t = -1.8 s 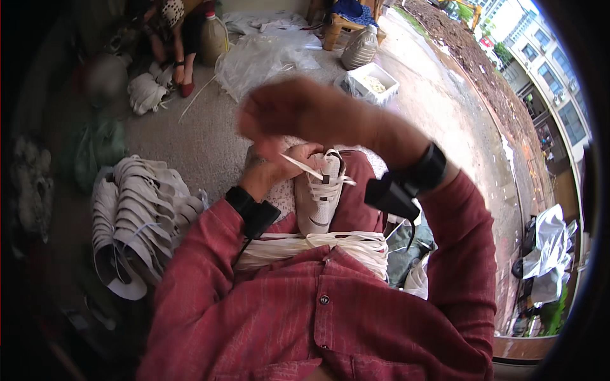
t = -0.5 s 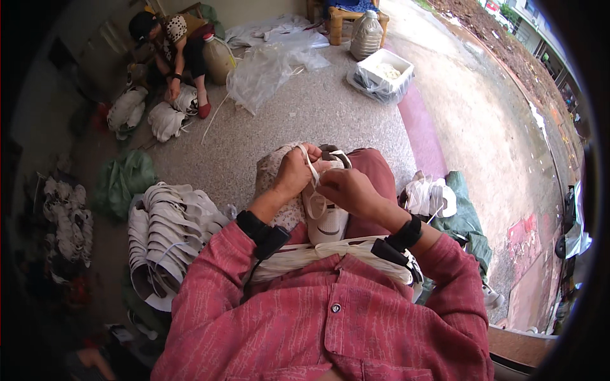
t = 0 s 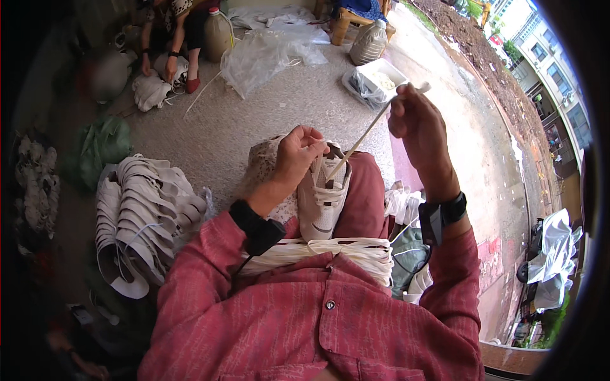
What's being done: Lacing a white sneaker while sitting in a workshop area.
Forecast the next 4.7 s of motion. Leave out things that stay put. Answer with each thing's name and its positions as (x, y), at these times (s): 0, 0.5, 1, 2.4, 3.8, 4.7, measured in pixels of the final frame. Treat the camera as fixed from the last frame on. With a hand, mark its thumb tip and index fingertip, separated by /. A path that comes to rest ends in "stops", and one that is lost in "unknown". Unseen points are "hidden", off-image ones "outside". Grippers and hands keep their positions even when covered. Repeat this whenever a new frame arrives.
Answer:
white sneaker: (323, 193) (338, 196) (330, 193) stops
white shoelace: (352, 150) (284, 192) (327, 206) (311, 185) stops
left hand: (325, 143)/(321, 136) (108, 242)/(107, 255) (138, 357)/(167, 367) (312, 191)/(306, 184) (319, 182)/(312, 183) (313, 185)/(309, 183)
right hand: (413, 87)/(397, 90) (261, 134)/(250, 115) (331, 165)/(329, 148) (334, 186)/(326, 169) stops

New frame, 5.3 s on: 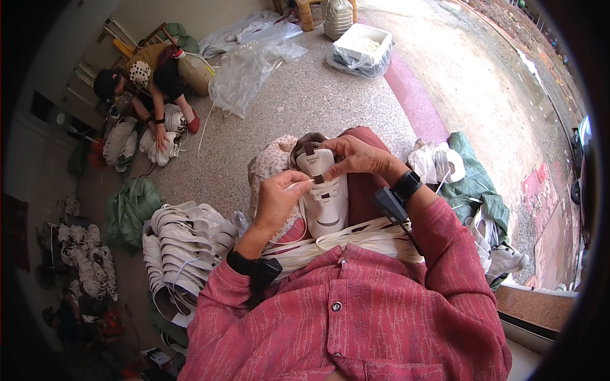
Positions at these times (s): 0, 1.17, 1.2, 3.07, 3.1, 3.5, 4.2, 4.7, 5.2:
white shoelace: (309, 182) (319, 188) (319, 188) (317, 186) (317, 186) (319, 186) (326, 185) (326, 180) (339, 165)
left hand: (309, 185)/(306, 182) (312, 181)/(312, 181) (311, 179)/(312, 181) (303, 184)/(302, 179) (303, 184)/(303, 179) (306, 183)/(304, 181) (317, 181)/(311, 169) (312, 179)/(308, 166) (293, 173)/(287, 168)
right hand: (327, 180)/(315, 165) (326, 180)/(312, 165) (326, 180)/(312, 165) (325, 177)/(316, 167) (325, 177)/(316, 167) (324, 176)/(317, 167) (329, 178)/(318, 167) (333, 178)/(335, 175) (435, 118)/(428, 112)

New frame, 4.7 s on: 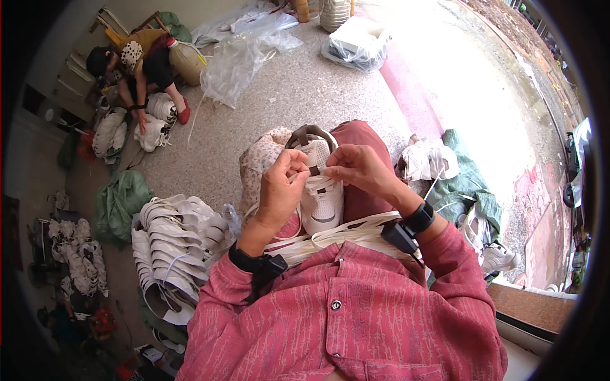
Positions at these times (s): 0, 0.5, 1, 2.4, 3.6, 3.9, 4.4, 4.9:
white shoelace: (321, 174) (335, 159) (343, 165) (337, 170) (340, 169) (337, 167) (318, 169) (312, 167)
left hand: (307, 173)/(304, 159) (288, 166)/(281, 162) (283, 171)/(279, 185) (331, 165)/(329, 162) (333, 164)/(328, 161) (290, 141)/(292, 138) (256, 168)/(250, 162) (293, 184)/(287, 171)
right hand: (329, 172)/(331, 169) (436, 115)/(428, 109) (479, 121)/(472, 117) (348, 164)/(350, 168) (343, 163)/(338, 150) (343, 161)/(337, 152) (353, 155)/(345, 147) (347, 154)/(342, 148)

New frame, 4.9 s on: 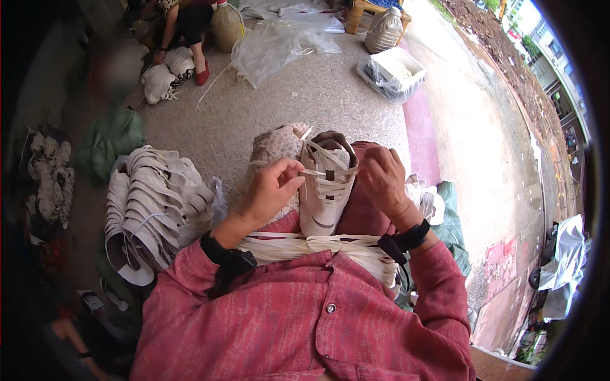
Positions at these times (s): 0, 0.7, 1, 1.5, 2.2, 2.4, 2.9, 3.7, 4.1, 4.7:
white shoelace: (326, 171) (334, 183) (349, 177) (361, 165) (328, 177) (325, 172) (316, 159) (310, 154) (315, 148) (309, 146)
left hand: (303, 181)/(301, 167) (322, 171)/(316, 163) (324, 170)/(322, 165) (326, 171)/(324, 169) (319, 166)/(317, 161) (309, 158)/(310, 155) (292, 146)/(300, 133) (279, 140)/(285, 129) (294, 126)/(303, 117) (286, 126)/(291, 116)
right hand: (363, 171)/(361, 164) (349, 168)/(350, 161) (357, 146)/(358, 147) (385, 138)/(379, 142) (350, 182)/(350, 178) (351, 174)/(350, 170) (334, 172)/(328, 166) (333, 173)/(331, 167) (330, 169)/(330, 170) (328, 164)/(331, 163)

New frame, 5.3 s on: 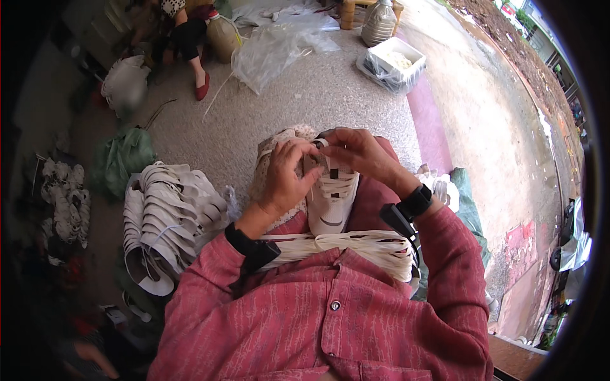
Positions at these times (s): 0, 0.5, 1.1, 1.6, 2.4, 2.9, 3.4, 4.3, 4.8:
white shoelace: (324, 154) (323, 158) (332, 172) (330, 173) (324, 175) (329, 173) (340, 173) (325, 174) (314, 172)
left hand: (320, 167)/(315, 156) (323, 166)/(318, 158) (320, 169)/(324, 161) (322, 172)/(321, 166) (320, 178)/(315, 168) (320, 172)/(316, 167) (319, 181)/(321, 174) (302, 176)/(314, 171) (283, 174)/(298, 167)
right hand: (326, 153)/(325, 151) (339, 160)/(337, 154) (346, 171)/(346, 171) (350, 169)/(353, 167) (349, 170)/(345, 165) (353, 169)/(351, 165) (360, 174)/(353, 165) (348, 172)/(343, 166) (348, 169)/(350, 170)

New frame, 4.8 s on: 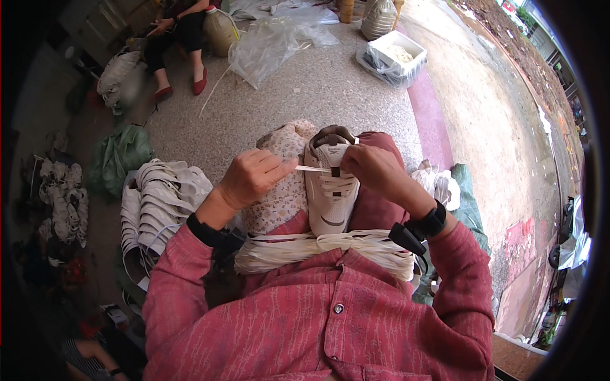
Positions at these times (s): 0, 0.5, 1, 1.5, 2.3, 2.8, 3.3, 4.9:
white shoelace: (315, 170) (298, 160) (285, 161) (274, 161) (257, 160) (261, 176) (313, 170) (344, 139)
left hand: (282, 172)/(298, 164) (262, 157)/(267, 146) (231, 152)/(234, 141) (211, 151)/(213, 138) (176, 151)/(177, 136) (154, 174)/(159, 160) (303, 166)/(303, 164) (323, 180)/(319, 170)
right hand: (349, 166)/(352, 167) (348, 169)/(348, 164) (334, 168)/(331, 164) (335, 168)/(330, 168) (331, 171)/(331, 169) (323, 176)/(332, 171) (324, 177)/(334, 173) (365, 128)/(363, 128)

